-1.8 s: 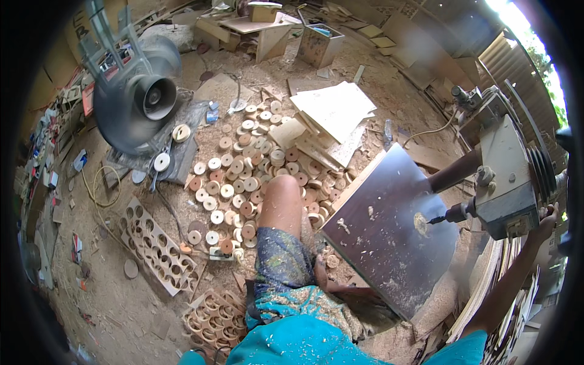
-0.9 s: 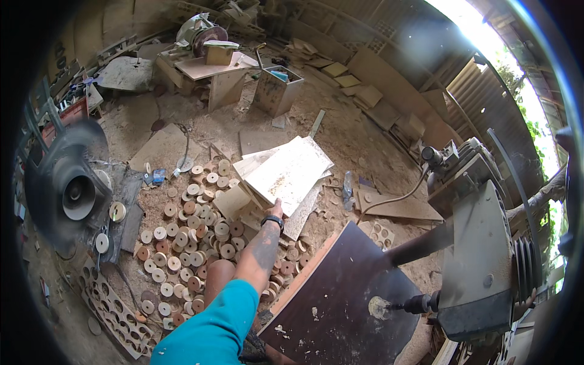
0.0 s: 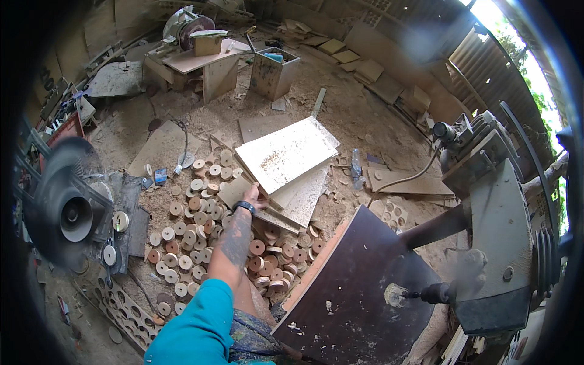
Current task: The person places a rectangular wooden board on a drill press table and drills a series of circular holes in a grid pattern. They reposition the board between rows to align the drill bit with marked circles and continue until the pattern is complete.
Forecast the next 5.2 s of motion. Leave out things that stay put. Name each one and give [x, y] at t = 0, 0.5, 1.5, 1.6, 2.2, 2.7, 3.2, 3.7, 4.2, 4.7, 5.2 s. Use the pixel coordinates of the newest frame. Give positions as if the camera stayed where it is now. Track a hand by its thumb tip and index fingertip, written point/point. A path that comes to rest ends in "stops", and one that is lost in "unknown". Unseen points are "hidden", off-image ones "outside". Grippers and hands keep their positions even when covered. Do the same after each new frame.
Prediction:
long wooden board with a knot: hidden [295, 185] [312, 191] [306, 199] [272, 123] [267, 137] [275, 151] [261, 182] [278, 241] [317, 263] [308, 270]
pale wooden board sprinkled with sawdust: [287, 153] [287, 154] [319, 169] stops
black drill press feed lever: hidden hidden hidden hidden hidden hidden hidden hidden hidden [519, 231] [523, 247]
left hand: [256, 180]/[259, 184] [257, 178]/[262, 184] [286, 213]/[298, 218] [288, 224]/[299, 227] [271, 176]/[265, 176] [257, 179]/[252, 180] [222, 161]/[222, 162] [154, 208]/[170, 207] [189, 206]/[185, 207] [269, 205]/[251, 200] [260, 205]/[244, 200]
right hand: [525, 276]/[514, 286] [526, 279]/[515, 288] [534, 289]/[522, 296] [537, 285]/[526, 293] [547, 269]/[537, 271] [542, 266]/[544, 266] [541, 262]/[543, 264] [557, 244]/[545, 247] [554, 219]/[548, 213] [554, 210]/[545, 201] unknown

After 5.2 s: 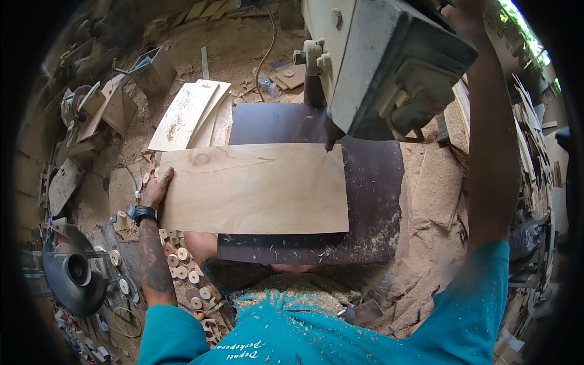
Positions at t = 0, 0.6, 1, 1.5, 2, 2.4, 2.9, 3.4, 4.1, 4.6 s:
long wooden board with a knot: [254, 189] [255, 186] [255, 187] [255, 187] [253, 185] [254, 187] [254, 188] [244, 183] stops
black drill press feed lever: [433, 17] [455, 30] [474, 43] [463, 101] [451, 119] [446, 134] [443, 152] hidden hidden hidden
left hand: [171, 168]/[168, 174] [171, 172]/[165, 172] [172, 173]/[167, 179] [169, 181]/[162, 189] [168, 177]/[164, 187] [169, 175]/[165, 184] [170, 174]/[163, 182] [177, 170]/[167, 185] [188, 183]/[167, 188] [186, 182]/[166, 188]

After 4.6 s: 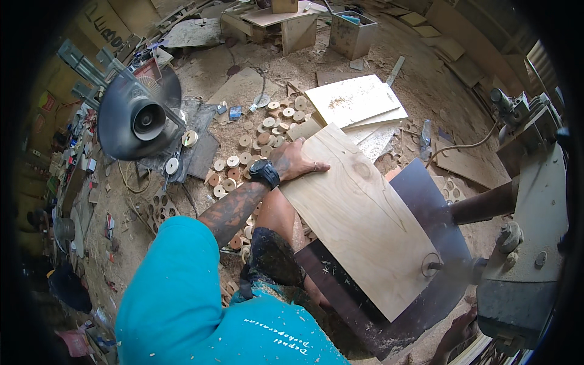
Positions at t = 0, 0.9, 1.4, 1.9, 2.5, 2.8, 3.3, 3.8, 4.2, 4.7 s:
long wooden board with a knot: [361, 217] [362, 218] [374, 235] [374, 234] [374, 234] [373, 233] [372, 230] [371, 219] [362, 213] [357, 215]
left hand: [327, 168]/[299, 146] [319, 159]/[300, 139] [339, 176]/[318, 152] [339, 176]/[316, 152] [340, 175]/[321, 152] [338, 173]/[317, 149] [336, 169]/[319, 148] [331, 158]/[313, 140] [317, 151]/[299, 136] [310, 153]/[294, 140]

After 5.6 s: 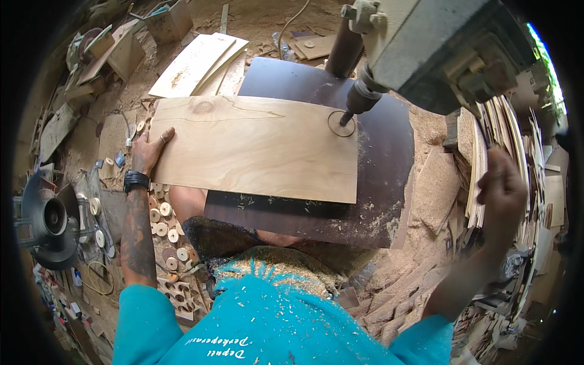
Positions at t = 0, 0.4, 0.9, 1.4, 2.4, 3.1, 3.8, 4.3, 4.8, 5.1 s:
long wooden board with a knot: [255, 148] [256, 148] [254, 145] [252, 144] [251, 146] [249, 146] [277, 147] stops
black drill press feed lever: [485, 132] [441, 132] [482, 138] [460, 157] [455, 133] [542, 111] [496, 17] [487, 22] [485, 24] [497, 33]
left hand: [172, 131]/[156, 133] [175, 132]/[157, 136] [175, 133]/[158, 139] [176, 133]/[157, 138] [177, 141]/[159, 143] [177, 139]/[160, 141] [197, 130]/[176, 130] [195, 129]/[176, 128] [191, 130]/[173, 131] [195, 126]/[177, 127]
right hand: [493, 153]/[484, 151] [429, 126]/[426, 150] [496, 119]/[479, 123] [462, 124]/[454, 138] [458, 123]/[449, 140] unknown

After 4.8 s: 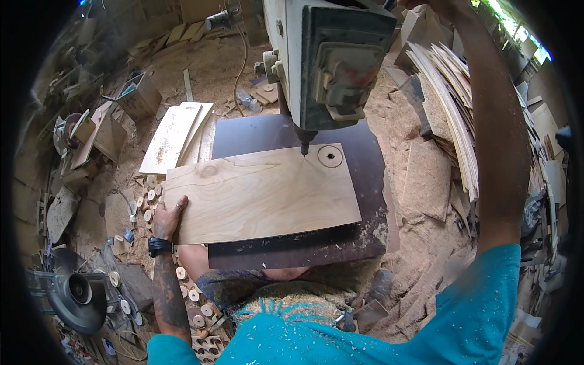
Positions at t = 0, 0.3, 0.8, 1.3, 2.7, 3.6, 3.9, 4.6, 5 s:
black drill press feed lever: [390, 5] [401, 8] [402, 62] [401, 81] [409, 115] [405, 129] [405, 130] [402, 130] [400, 131]
right hand: outside outside [480, 47]/[468, 82] [483, 96]/[462, 134] [396, 111]/[406, 111] [398, 126]/[416, 151] [397, 128]/[413, 151] [394, 128]/[405, 151] [393, 130]/[399, 152]

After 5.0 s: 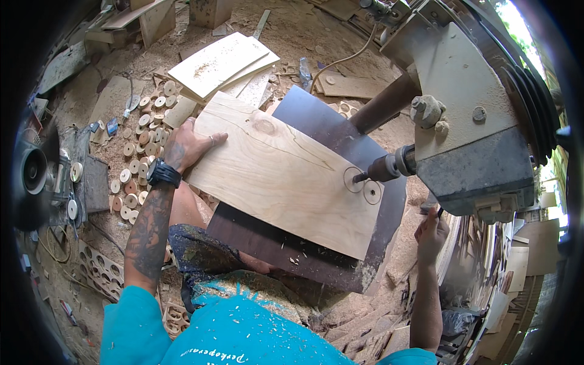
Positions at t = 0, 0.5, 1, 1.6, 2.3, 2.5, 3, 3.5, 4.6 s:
long wooden board with a knot: [287, 173] [289, 176] [290, 176] [288, 174] [275, 180] [273, 181] [301, 187] [303, 187] [308, 188]
black drill press feed lever: [440, 213] [434, 212] [434, 211] [533, 189] hidden hidden hidden hidden hidden
left hand: [225, 137]/[196, 126] [224, 136]/[194, 125] [225, 139]/[195, 125] [225, 139]/[194, 123] [205, 135]/[183, 122] [203, 137]/[183, 122] [239, 143]/[215, 129] [243, 142]/[221, 128] [246, 144]/[222, 128]
right hand: [436, 208]/[428, 226] [429, 205]/[422, 224] [429, 203]/[422, 218] [519, 194]/[520, 187] [518, 118]/[518, 120] [519, 113]/[518, 115] [519, 100]/[518, 101] [521, 96]/[520, 97] [525, 93]/[525, 94]

